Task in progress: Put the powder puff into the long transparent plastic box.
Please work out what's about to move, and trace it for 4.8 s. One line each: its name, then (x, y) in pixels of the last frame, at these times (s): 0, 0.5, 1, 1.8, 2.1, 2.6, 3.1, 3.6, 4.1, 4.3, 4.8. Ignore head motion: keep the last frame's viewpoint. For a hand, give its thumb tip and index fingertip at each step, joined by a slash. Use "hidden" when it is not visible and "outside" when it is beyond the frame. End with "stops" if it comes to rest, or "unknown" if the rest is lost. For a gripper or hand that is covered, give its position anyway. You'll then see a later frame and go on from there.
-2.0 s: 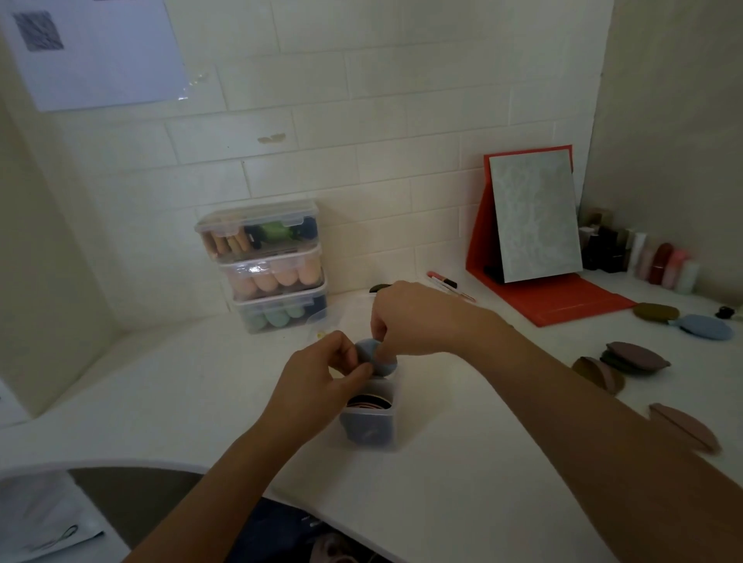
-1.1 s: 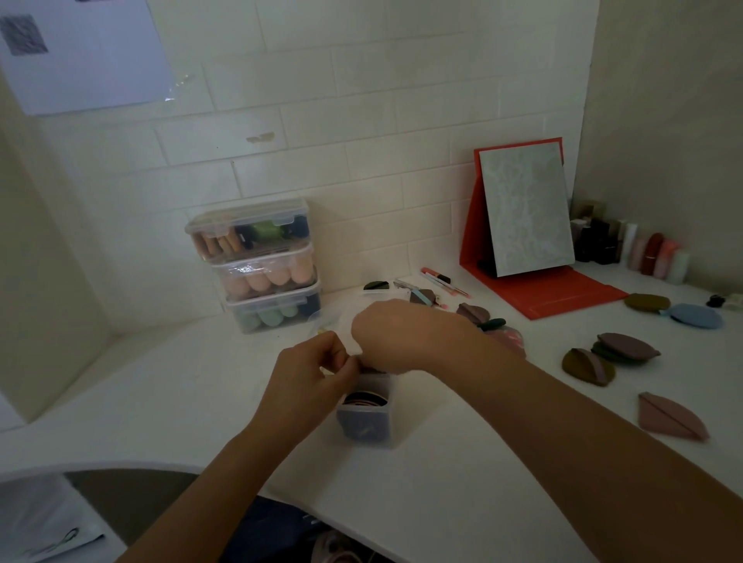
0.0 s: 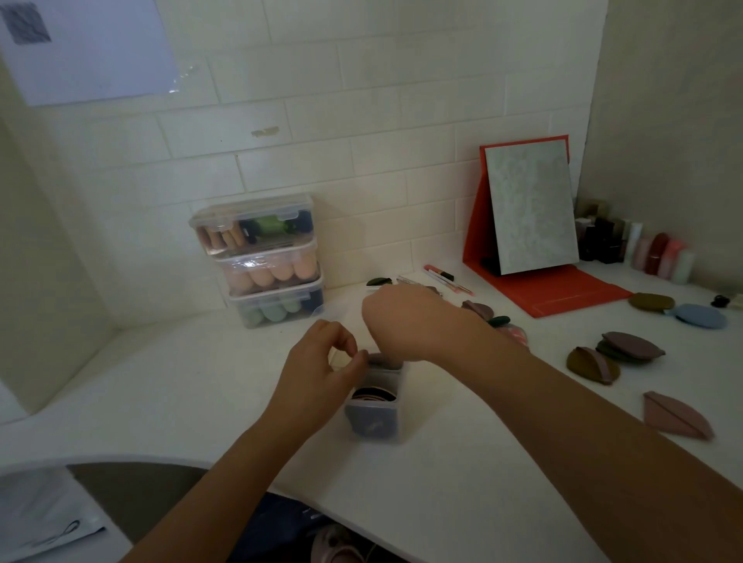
long transparent plastic box: (375, 399) (375, 399) (375, 399) (444, 369) (468, 381) (479, 386) (468, 387) (461, 383) (455, 376) stops
blue powder puff: (382, 361) (392, 361) (402, 361) hidden hidden hidden hidden hidden hidden hidden hidden
blue powder puff with dark ribbon: (699, 316) (699, 316) (699, 316) (694, 311) (655, 304) (543, 283) (446, 337) hidden hidden hidden hidden
light blue powder puff: hidden hidden hidden (544, 331) (544, 331) (544, 331) hidden hidden hidden hidden (530, 299)
left hand: (362, 348)/(358, 355) (370, 349)/(371, 341) (384, 348)/(403, 348) (453, 370)/(442, 366) (473, 377)/(473, 357) (483, 385)/(470, 350) (476, 371)/(459, 371) (451, 344)/(445, 336) (448, 345)/(458, 351) (449, 345)/(457, 359) (449, 347)/(461, 357)
right hand: (377, 332)/(370, 317) (373, 339)/(370, 328) (407, 299)/(422, 309) (688, 312)/(717, 312) (674, 302)/(685, 326) (517, 263)/(509, 273) (429, 326)/(418, 316) (443, 339)/(432, 348) (522, 327)/(521, 312) (516, 327)/(510, 310) (541, 294)/(541, 280)

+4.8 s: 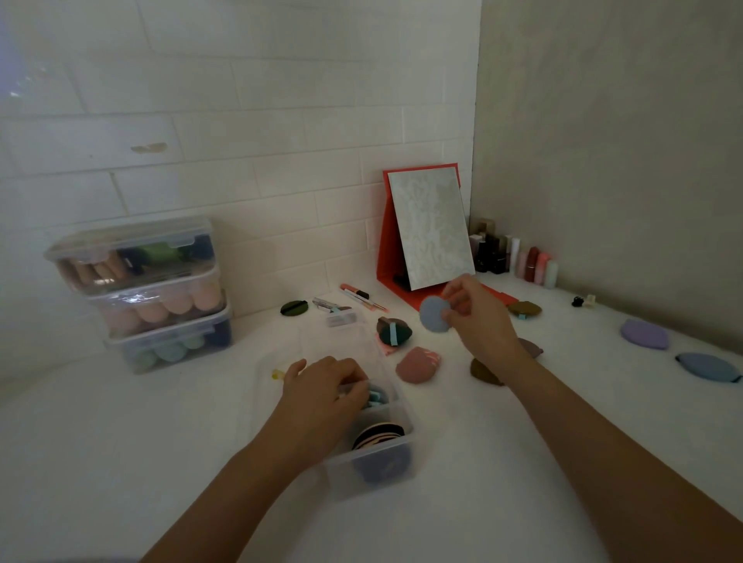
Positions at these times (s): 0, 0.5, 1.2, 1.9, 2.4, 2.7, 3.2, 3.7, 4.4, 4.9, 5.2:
long transparent plastic box: (362, 409) (368, 411) (379, 418) (386, 423) (386, 417) (389, 416) (391, 414) (392, 416) (389, 419) (394, 424) (379, 421)
light blue powder puff: (435, 313) (372, 335) (375, 378) hidden hidden hidden hidden hidden hidden hidden hidden
blue powder puff with dark ribbon: (708, 367) (708, 367) (708, 367) (708, 367) (708, 367) (683, 364) (642, 358) (423, 341) hidden hidden hidden
left hand: (363, 371)/(375, 380) (367, 372)/(374, 377) (375, 369)/(382, 373) (386, 372)/(390, 374) (394, 381)/(392, 391) (394, 379)/(393, 386) (394, 379)/(392, 384) (394, 378)/(399, 379) (385, 376)/(395, 388) (404, 383)/(398, 381) (381, 392)/(371, 377)
right hand: (444, 309)/(442, 296) (389, 345)/(369, 320) (374, 369)/(370, 383) (383, 375)/(389, 377) (539, 327)/(529, 323) (654, 360)/(669, 332) (637, 372)/(639, 349) (418, 349)/(413, 338) (385, 365)/(370, 359) (402, 369)/(388, 373) (484, 330)/(477, 332)

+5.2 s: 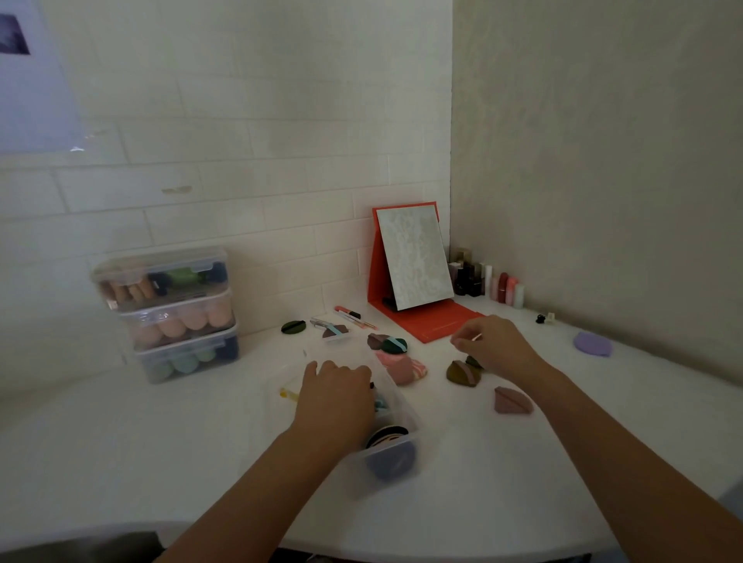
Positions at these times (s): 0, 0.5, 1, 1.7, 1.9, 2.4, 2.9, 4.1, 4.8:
long transparent plastic box: (368, 412) (347, 401) (345, 393) (331, 385) (332, 385) (333, 385) (338, 391) (351, 400) (353, 400)
mauve powder puff: (378, 341) (378, 341) (378, 341) (374, 339) (382, 336) (329, 345) hidden hidden (355, 363)
left hand: (369, 388)/(361, 377) (346, 369)/(341, 386) (347, 362)/(348, 363) (336, 356)/(340, 363) (337, 355)/(339, 362) (336, 351)/(338, 352) (345, 355)/(343, 353) (367, 377)/(365, 374) (370, 373)/(351, 373)
right hand: (454, 338)/(449, 341) (417, 335)/(416, 326) (403, 337)/(405, 328) (378, 348)/(380, 323) (383, 339)/(380, 332) (329, 352)/(324, 343) (335, 349)/(330, 347) (366, 375)/(370, 377) (392, 350)/(402, 348)

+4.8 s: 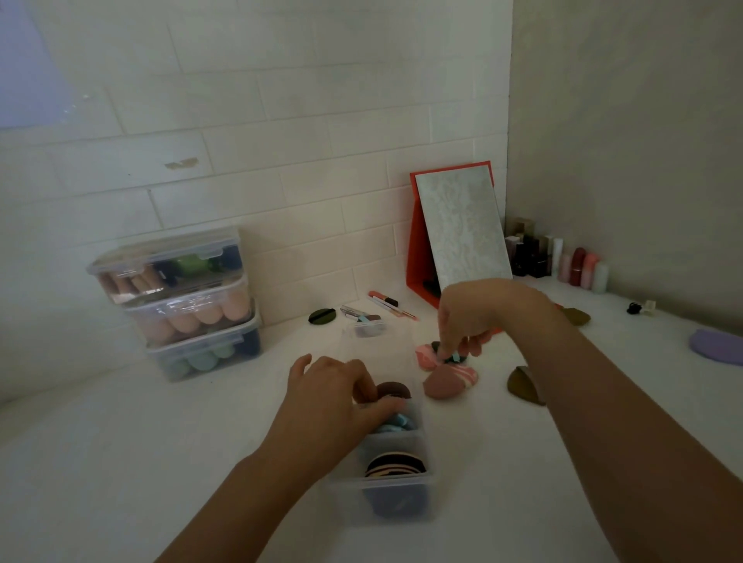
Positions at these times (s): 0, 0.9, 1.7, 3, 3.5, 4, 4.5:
dusty pink powder puff: (443, 383) (416, 327) hidden (389, 382) (393, 386) (397, 390) (400, 394)
left hand: (409, 391)/(383, 387) (409, 388)/(374, 370) (401, 382)/(407, 374) (403, 387)/(415, 368) (412, 386)/(406, 387) (420, 399)/(416, 368) (414, 399)/(407, 367)
right hand: (436, 355)/(450, 351) (401, 312)/(423, 317) (358, 357)/(363, 357) (382, 358)/(372, 360) (379, 357)/(373, 358) (397, 369)/(394, 375) (455, 372)/(475, 359)

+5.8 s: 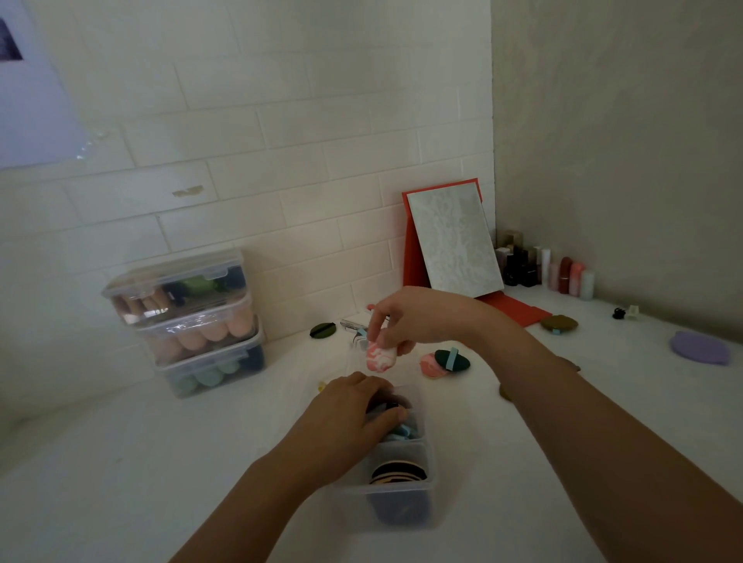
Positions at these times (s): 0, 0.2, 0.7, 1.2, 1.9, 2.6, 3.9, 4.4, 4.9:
pink and white marbled powder puff: (381, 355) (378, 357) (394, 376) (395, 384) (395, 384) (395, 384) hidden hidden hidden
coral pink powder puff: (432, 366) (432, 366) (432, 366) (432, 366) (432, 363) (382, 357) (398, 382) (406, 378) (406, 378)
olive brown powder puff: (509, 392) (509, 392) (509, 392) (509, 392) (509, 392) hidden hidden (521, 390) (461, 333)
left hand: (407, 401)/(404, 381) (406, 402)/(404, 382) (406, 402)/(407, 380) (408, 405)/(413, 391) (416, 403)/(401, 384) (418, 401)/(409, 373) stops
right hand: (377, 344)/(366, 338) (385, 359)/(371, 348) (391, 371)/(389, 364) (394, 341)/(402, 344) (426, 352)/(424, 354) (369, 348)/(363, 340) (392, 371)/(401, 363) (508, 403)/(514, 380) (460, 320)/(455, 315)

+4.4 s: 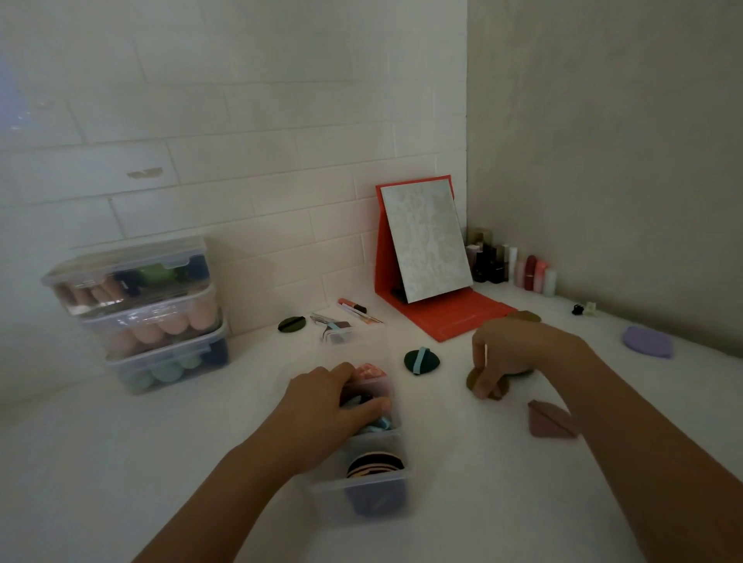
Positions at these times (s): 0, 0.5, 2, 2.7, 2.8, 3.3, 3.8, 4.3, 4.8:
long transparent plastic box: (362, 428) (361, 428) (366, 426) (369, 426) (368, 427) (369, 426) (369, 426) (331, 466) (318, 464)
olive brown powder puff: (486, 382) (431, 326) (361, 368) hidden hidden hidden hidden (340, 425) (340, 425)
mauve powder puff: (524, 356) (524, 356) (524, 356) (524, 356) (524, 356) (524, 356) (493, 364) (423, 309) (367, 372)
left hand: (389, 396)/(372, 378) (391, 397)/(372, 381) (400, 403)/(378, 352) (403, 405)/(385, 362) (403, 406)/(385, 366) (401, 405)/(385, 363) (403, 409)/(384, 349) (343, 452)/(381, 387) (347, 400)/(358, 362)
right hand: (474, 395)/(480, 373) (430, 314)/(425, 309) (367, 366)/(355, 357) (352, 361)/(360, 366) (354, 361)/(374, 382) (383, 338)/(390, 361) (486, 358)/(493, 347) (419, 295)/(415, 302) (352, 356)/(349, 347)

